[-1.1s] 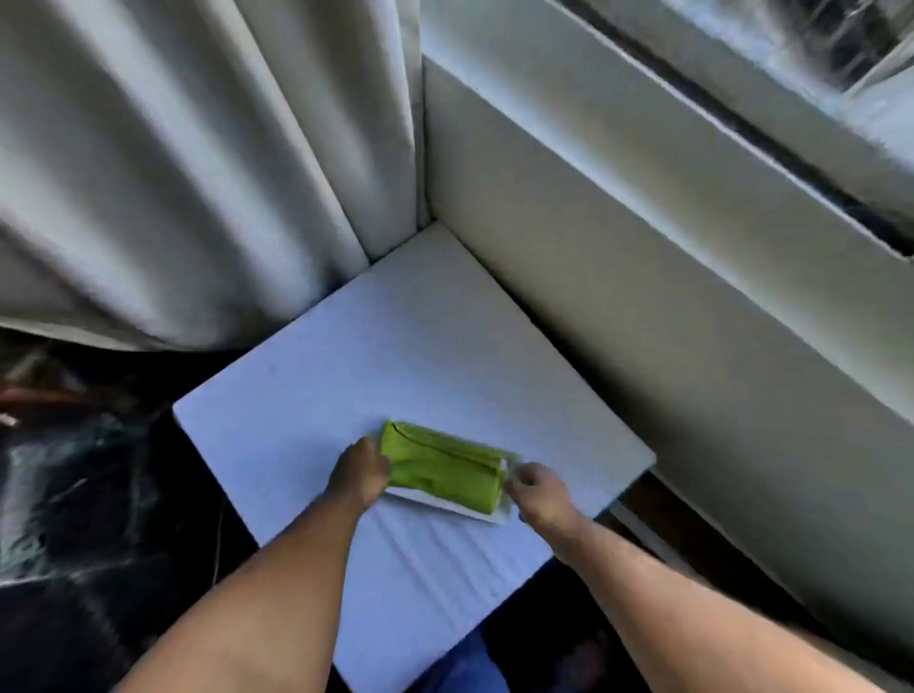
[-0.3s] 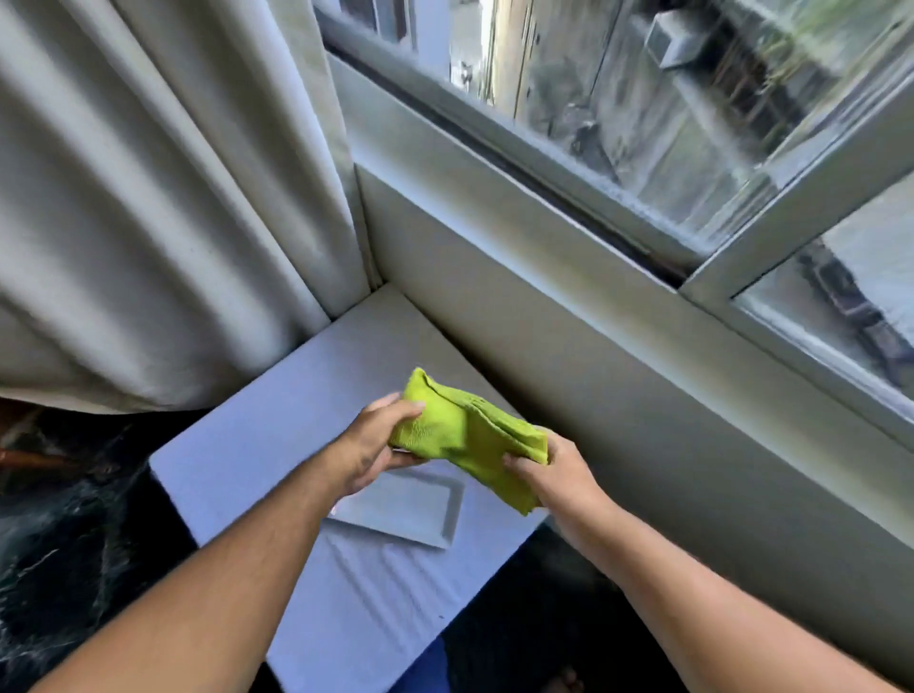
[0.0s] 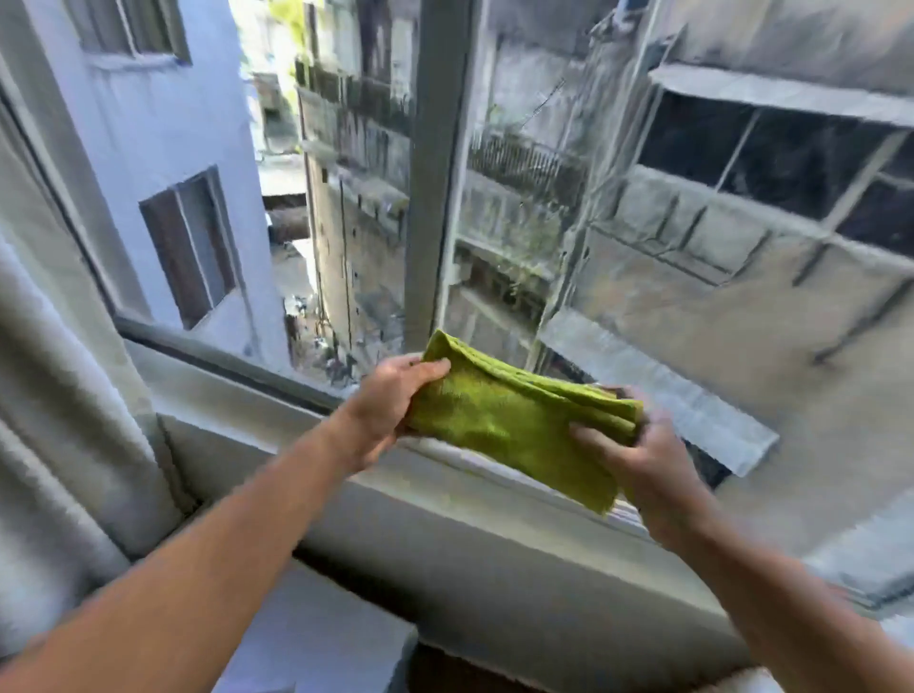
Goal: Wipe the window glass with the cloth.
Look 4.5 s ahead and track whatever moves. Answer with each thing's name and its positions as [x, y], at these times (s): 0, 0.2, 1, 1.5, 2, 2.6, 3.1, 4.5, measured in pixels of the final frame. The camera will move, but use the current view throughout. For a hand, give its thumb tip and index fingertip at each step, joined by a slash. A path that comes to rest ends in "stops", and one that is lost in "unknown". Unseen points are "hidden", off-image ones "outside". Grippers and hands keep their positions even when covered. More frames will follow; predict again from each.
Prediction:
folded green cloth: [523, 420] [859, 119] outside outside outside outside outside outside
left hand: [446, 370]/[460, 377] [724, 53]/[741, 48] outside outside outside outside outside outside
right hand: [567, 438]/[575, 406] outside [812, 78]/outside outside [854, 61]/outside outside unknown

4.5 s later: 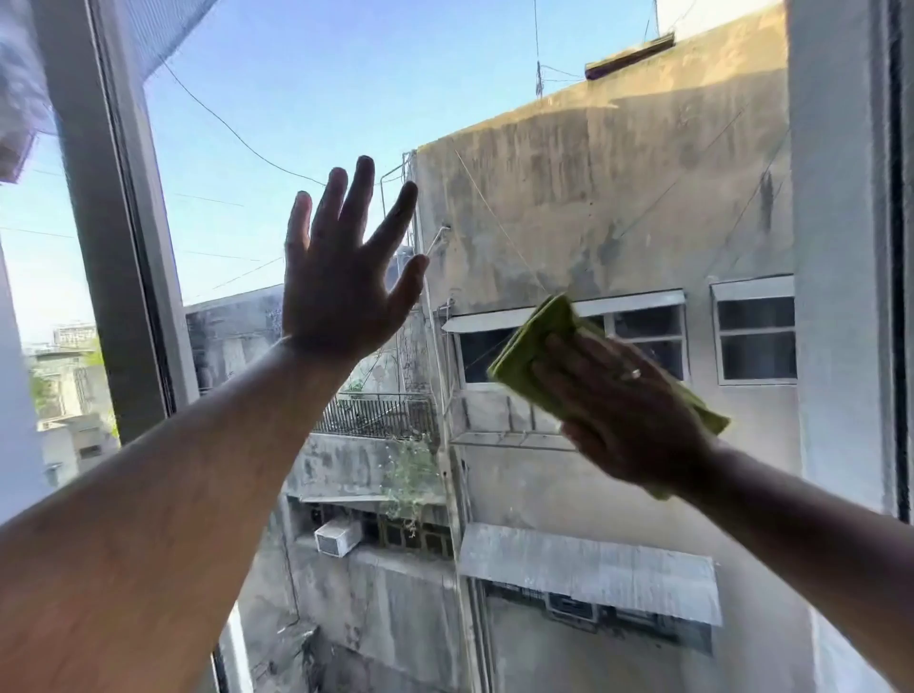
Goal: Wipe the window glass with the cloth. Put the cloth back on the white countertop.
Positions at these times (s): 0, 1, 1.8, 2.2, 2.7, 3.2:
folded green cloth: [606, 393] [470, 503] [550, 483] [548, 479] outside hidden
left hand: [417, 253]/[398, 187] [408, 247]/[396, 188] [414, 299]/[402, 244] [510, 466]/[478, 446] outside unknown
right hand: [561, 404]/[537, 352] [457, 538]/[396, 512] [552, 524]/[481, 484] [538, 519]/[554, 422] outside unknown

